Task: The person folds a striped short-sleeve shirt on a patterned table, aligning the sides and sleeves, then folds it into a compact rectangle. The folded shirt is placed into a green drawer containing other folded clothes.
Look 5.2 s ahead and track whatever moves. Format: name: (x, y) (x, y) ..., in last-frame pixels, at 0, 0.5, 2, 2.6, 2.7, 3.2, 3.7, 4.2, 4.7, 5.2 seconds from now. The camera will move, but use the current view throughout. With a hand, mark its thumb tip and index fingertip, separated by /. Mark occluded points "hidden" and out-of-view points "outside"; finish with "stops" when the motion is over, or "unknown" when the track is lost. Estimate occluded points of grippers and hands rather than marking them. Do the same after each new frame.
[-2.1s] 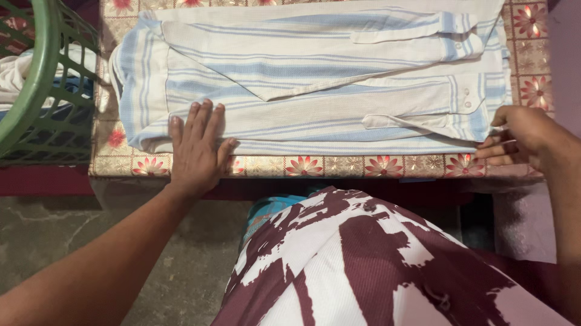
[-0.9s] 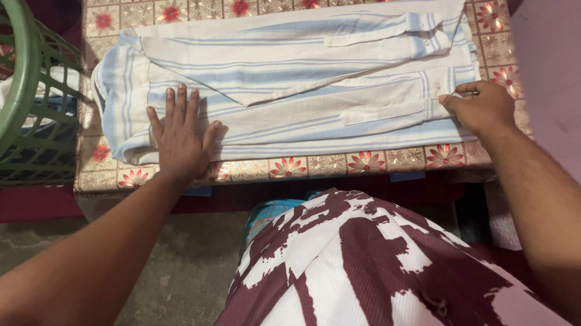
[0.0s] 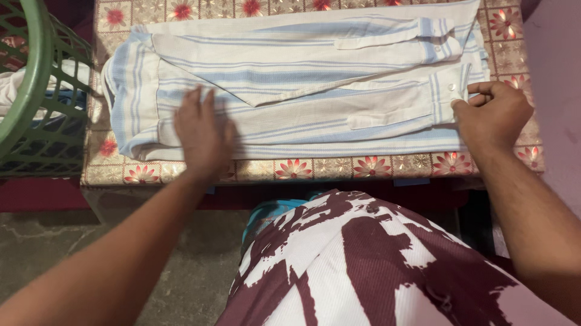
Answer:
white and blue striped shirt: (295, 85) (292, 91) (339, 113) (343, 111) (342, 113) (349, 111) (345, 109) (346, 110) (333, 110) (334, 109)
left hand: (231, 121)/(211, 87) (403, 75)/(392, 82) (184, 138)/(191, 136) (202, 145)/(190, 141) (202, 149)/(182, 133) (302, 152)/(301, 126) (289, 155)/(272, 114) (268, 158)/(248, 114) (266, 143)/(244, 105) (282, 128)/(260, 95)
right hand: (459, 107)/(470, 95) (433, 89)/(437, 76) (292, 150)/(307, 112) (310, 165)/(328, 120) (308, 167)/(327, 122) (304, 150)/(323, 115) (302, 160)/(318, 116) (300, 162)/(317, 117) (473, 62)/(476, 87) (464, 52)/(474, 63)

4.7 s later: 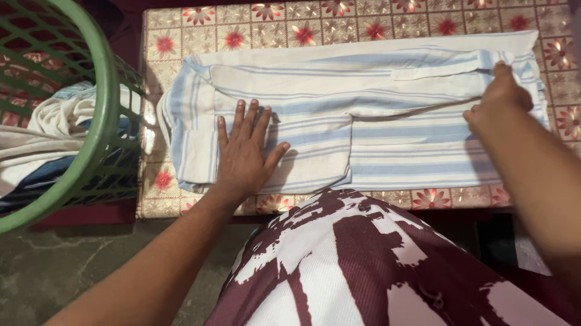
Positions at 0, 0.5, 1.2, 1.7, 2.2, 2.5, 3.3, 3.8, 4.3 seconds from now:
white and blue striped shirt: (352, 114) (353, 112) (363, 115) (371, 113) (372, 117) (369, 118) (375, 119) (365, 114) (369, 117)
left hand: (286, 145)/(265, 108) (303, 131)/(282, 98) (292, 46)/(308, 56) (220, 67)/(225, 69) (210, 78)/(209, 77) (211, 75)/(211, 73) (276, 80)/(260, 53) (354, 60)/(341, 53) (365, 52)/(343, 46)
right hand: (501, 65)/(504, 90) (491, 55)/(502, 65) (295, 93)/(304, 54) (348, 66)/(351, 44) (325, 109)/(345, 68) (324, 112)/(349, 73) (321, 122)/(344, 78) (368, 121)/(368, 121) (363, 117)/(364, 125)

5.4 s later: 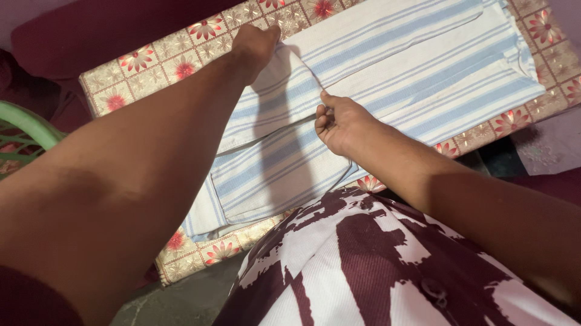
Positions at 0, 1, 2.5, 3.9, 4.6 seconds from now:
white and blue striped shirt: (327, 107) (331, 106) (320, 107) (336, 114) (325, 119)
left hand: (276, 32)/(274, 47) (292, 45)/(288, 41) (241, 101)/(234, 84) (210, 135)/(191, 107) (251, 169)/(220, 136)
right hand: (325, 94)/(321, 101) (327, 108)/(331, 106) (288, 120)/(293, 85) (276, 122)/(298, 53) (276, 185)/(270, 126)

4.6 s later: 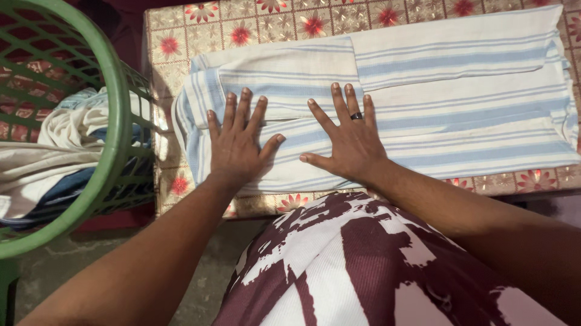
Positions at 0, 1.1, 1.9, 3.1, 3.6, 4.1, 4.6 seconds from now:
white and blue striped shirt: (368, 109) (315, 97) (327, 99) (313, 95) (315, 99) (307, 102) (293, 105)
left hand: (283, 138)/(262, 98) (241, 102)/(202, 60) (339, 147)/(337, 110) (371, 120)/(350, 118) (361, 122)/(331, 129) (346, 128)/(318, 126) (402, 162)/(400, 124)
right hand: (302, 159)/(312, 102) (318, 151)/(327, 100) (381, 161)/(402, 122) (488, 109)/(493, 105) (489, 109)/(491, 103) (473, 120)/(485, 123) (425, 158)/(428, 124)

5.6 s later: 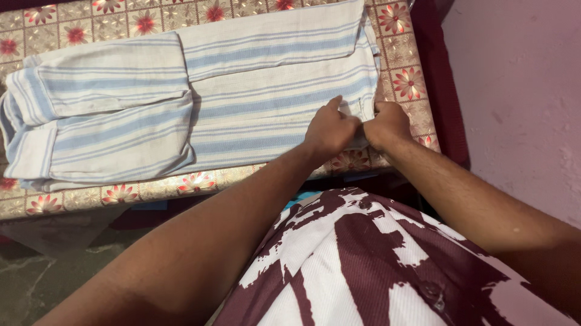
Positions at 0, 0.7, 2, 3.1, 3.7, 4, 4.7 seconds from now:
white and blue striped shirt: (195, 95) (191, 95) (186, 97) (187, 99) (204, 93) (206, 91) (210, 88)
left hand: (355, 122)/(338, 99) (329, 111)/(331, 114) (310, 133)/(320, 140) (303, 40)/(304, 58) (336, 30)/(340, 40) (322, 39)/(325, 44) (312, 51)/(305, 17)
right hand: (355, 126)/(363, 117) (331, 124)/(319, 111) (308, 65)/(310, 47) (335, 111)/(340, 83) (335, 125)/(335, 96) (326, 136)/(320, 106) (305, 158)/(315, 112)

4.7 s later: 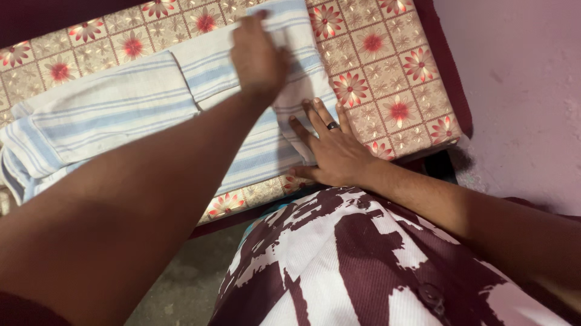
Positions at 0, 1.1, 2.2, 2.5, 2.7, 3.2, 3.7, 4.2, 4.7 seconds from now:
white and blue striped shirt: (177, 113) (179, 105) (211, 116) (208, 112) (213, 112) (174, 119) (154, 135) (155, 146) (158, 146)
left hand: (279, 53)/(266, 17) (313, 79)/(315, 40) (262, 8)/(244, 9) (263, 14)/(255, 19) (260, 17)/(253, 20) (291, 59)/(277, 22) (295, 111)/(267, 74) (303, 154)/(277, 120) (294, 122)/(269, 103)
right hand: (293, 169)/(295, 118) (302, 137)/(321, 95) (297, 87)/(317, 30) (290, 72)/outside (293, 80)/(298, 0) (286, 59)/(292, 10) (321, 42)/(326, 16) (311, 162)/(320, 140) (305, 128)/(320, 104)

